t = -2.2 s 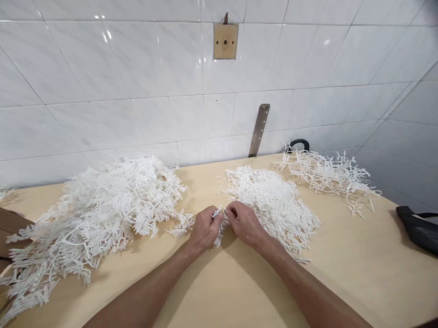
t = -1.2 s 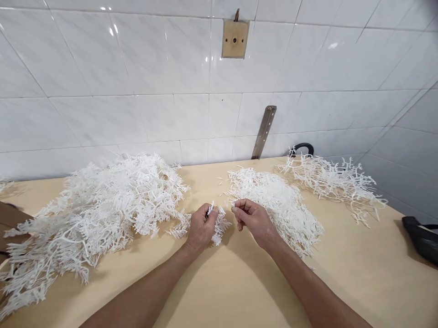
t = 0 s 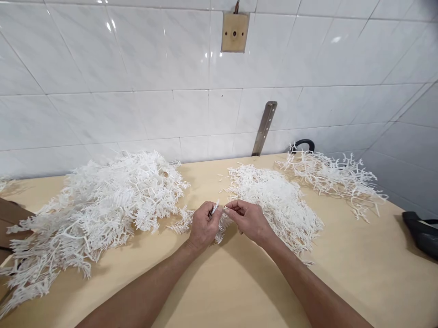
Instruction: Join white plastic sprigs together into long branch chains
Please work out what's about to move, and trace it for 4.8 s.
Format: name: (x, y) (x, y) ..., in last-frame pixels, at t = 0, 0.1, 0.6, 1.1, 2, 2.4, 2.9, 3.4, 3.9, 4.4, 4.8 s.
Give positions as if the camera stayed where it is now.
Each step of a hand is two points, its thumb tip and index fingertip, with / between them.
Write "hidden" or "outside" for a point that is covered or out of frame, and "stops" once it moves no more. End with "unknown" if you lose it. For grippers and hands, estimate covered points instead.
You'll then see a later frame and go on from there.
left hand: (222, 206)/(219, 217) (221, 206)/(219, 217) (224, 207)/(220, 218) (223, 208)/(219, 220) (224, 209)/(217, 221) (223, 210)/(216, 221) (220, 203)/(219, 216) (225, 207)/(221, 216) (227, 208)/(224, 217) (224, 206)/(223, 214) (224, 206)/(225, 210)
right hand: (225, 209)/(225, 210) (226, 210)/(224, 211) (228, 210)/(226, 211) (228, 210)/(226, 211) (231, 209)/(229, 213) (231, 207)/(230, 213) (249, 199)/(249, 199) (237, 205)/(238, 205) (228, 210)/(226, 211) (226, 208)/(228, 212) (227, 207)/(227, 216)

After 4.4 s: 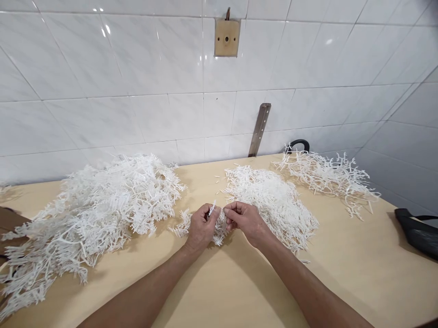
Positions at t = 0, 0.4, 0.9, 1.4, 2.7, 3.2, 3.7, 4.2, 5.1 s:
left hand: (220, 208)/(219, 216) (220, 208)/(221, 211) (220, 208)/(218, 214) (220, 211)/(217, 218) (218, 207)/(224, 199) (220, 208)/(220, 216) (220, 209)/(220, 214) (221, 213)/(224, 213) (217, 207)/(215, 216)
right hand: (222, 209)/(224, 213) (222, 208)/(223, 217) (220, 211)/(223, 217) (235, 210)/(234, 213) (218, 210)/(218, 216) (222, 213)/(222, 216) (225, 214)/(225, 215) (227, 217)/(223, 218) (222, 212)/(222, 216)

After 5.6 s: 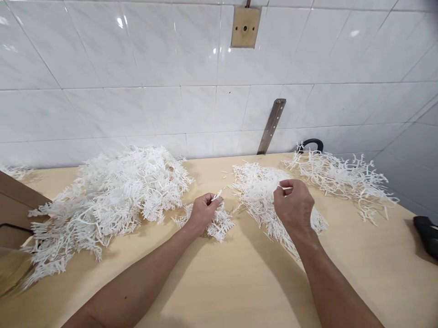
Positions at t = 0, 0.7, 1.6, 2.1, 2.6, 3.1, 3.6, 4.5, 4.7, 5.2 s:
white plastic branched sprig: (219, 221) (222, 225) (223, 226) (223, 230) (221, 224) (222, 225) (223, 225) (225, 224) (223, 223) (222, 220)
left hand: (223, 198)/(220, 205) (227, 200)/(224, 208) (227, 201)/(227, 206) (225, 207)/(226, 211) (223, 196)/(219, 205) (227, 198)/(223, 205) (227, 201)/(225, 206) (229, 200)/(227, 208) (225, 195)/(226, 206) (218, 188)/(225, 199)
right hand: (278, 188)/(280, 184) (227, 208)/(227, 209) (229, 207)/(230, 212) (229, 213)/(228, 215) (235, 202)/(236, 204) (229, 202)/(231, 208) (227, 208)/(228, 207) (241, 201)/(242, 199) (263, 192)/(261, 188) (250, 194)/(245, 191)

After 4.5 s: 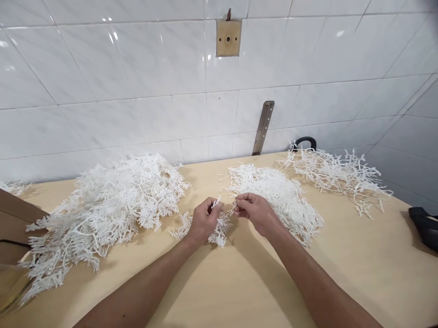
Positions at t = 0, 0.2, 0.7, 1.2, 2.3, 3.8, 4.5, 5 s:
white plastic branched sprig: (220, 227) (218, 226) (217, 223) (216, 233) (213, 233) stops
left hand: (222, 202)/(221, 210) (218, 197)/(221, 208) (212, 191)/(220, 201) (215, 194)/(221, 202) (224, 206)/(222, 199) (229, 210)/(223, 202) (225, 206)/(218, 200) (223, 205)/(217, 200)
right hand: (235, 203)/(236, 201) (257, 192)/(255, 189) (242, 195)/(237, 193) (216, 215)/(210, 211) (230, 196)/(231, 199) (227, 210)/(224, 209) (221, 218)/(226, 220) (218, 214)/(223, 220)

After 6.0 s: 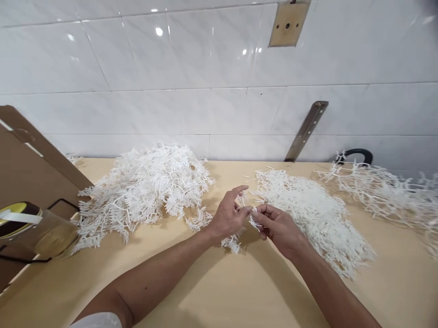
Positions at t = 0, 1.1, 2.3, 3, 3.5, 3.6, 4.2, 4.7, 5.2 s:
white plastic branched sprig: (236, 232) (232, 234) (230, 235) (230, 235) (228, 236) (228, 236) (230, 239) (231, 235) (230, 234)
left hand: (251, 208)/(249, 188) (257, 216)/(251, 209) (252, 213)/(248, 216) (258, 220)/(247, 219) (259, 221)/(249, 222) (260, 221)/(249, 221) (259, 224)/(246, 223) (253, 215)/(244, 215) (255, 211)/(245, 215)
right hand: (253, 213)/(256, 218) (253, 210)/(257, 215) (255, 213)/(258, 217) (256, 214)/(253, 214) (255, 217)/(253, 225) (256, 219)/(253, 225) (268, 212)/(266, 215) (275, 204)/(276, 207) (254, 211)/(249, 211)

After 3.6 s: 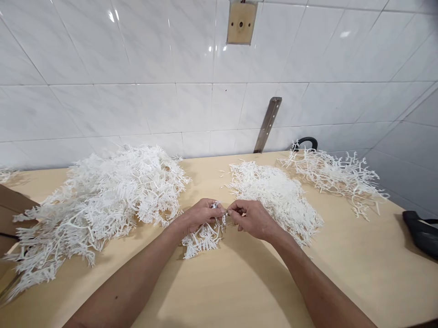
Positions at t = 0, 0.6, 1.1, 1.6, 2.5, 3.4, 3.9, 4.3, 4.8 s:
left hand: (233, 214)/(224, 216) (232, 217)/(222, 218) (227, 209)/(220, 211) (228, 205)/(220, 210) (230, 207)/(222, 211) (230, 205)/(222, 209) (230, 201)/(222, 204) (231, 202)/(223, 207) (229, 205)/(223, 209)
right hand: (230, 212)/(228, 218) (241, 203)/(240, 206) (246, 195)/(247, 198) (228, 205)/(224, 206) (230, 205)/(227, 208) (245, 196)/(242, 194) (226, 207)/(227, 210) (225, 207)/(230, 214) (228, 212)/(230, 217)

